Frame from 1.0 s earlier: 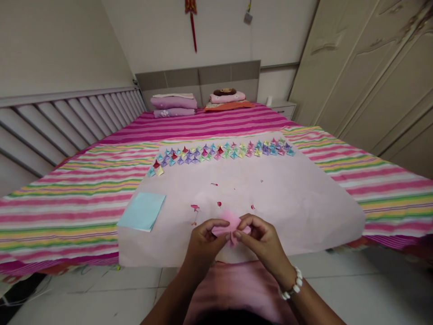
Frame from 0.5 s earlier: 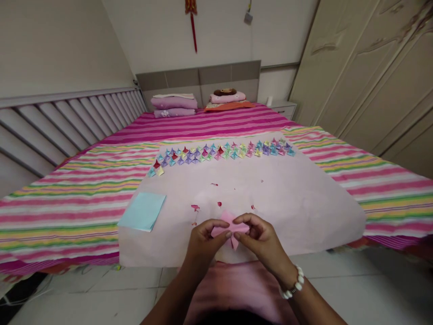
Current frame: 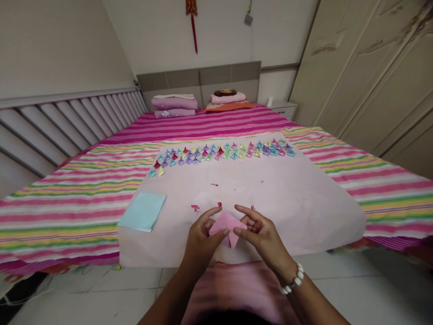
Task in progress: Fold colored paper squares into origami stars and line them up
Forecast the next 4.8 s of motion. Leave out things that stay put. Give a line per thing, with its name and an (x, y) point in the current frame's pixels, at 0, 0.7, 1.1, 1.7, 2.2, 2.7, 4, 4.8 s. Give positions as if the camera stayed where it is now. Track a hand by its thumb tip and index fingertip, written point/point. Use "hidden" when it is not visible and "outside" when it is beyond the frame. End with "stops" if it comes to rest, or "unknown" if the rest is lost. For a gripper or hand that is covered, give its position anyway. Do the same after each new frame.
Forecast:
pink origami paper: (228, 227) (232, 216) (231, 220) (233, 228) (232, 241) (234, 240) (225, 229) (230, 235)
left hand: (229, 228)/(221, 208) (224, 219)/(219, 207) (225, 231)/(226, 235) (211, 214)/(229, 222) (223, 234)/(231, 231) (230, 238)/(230, 239) (216, 222)/(218, 216) (222, 233)/(225, 234)
right hand: (234, 228)/(235, 207) (240, 216)/(247, 202) (243, 231)/(237, 205) (239, 232)/(241, 226) (235, 235)/(237, 231) (236, 234)/(236, 233) (242, 223)/(244, 206) (235, 233)/(231, 226)

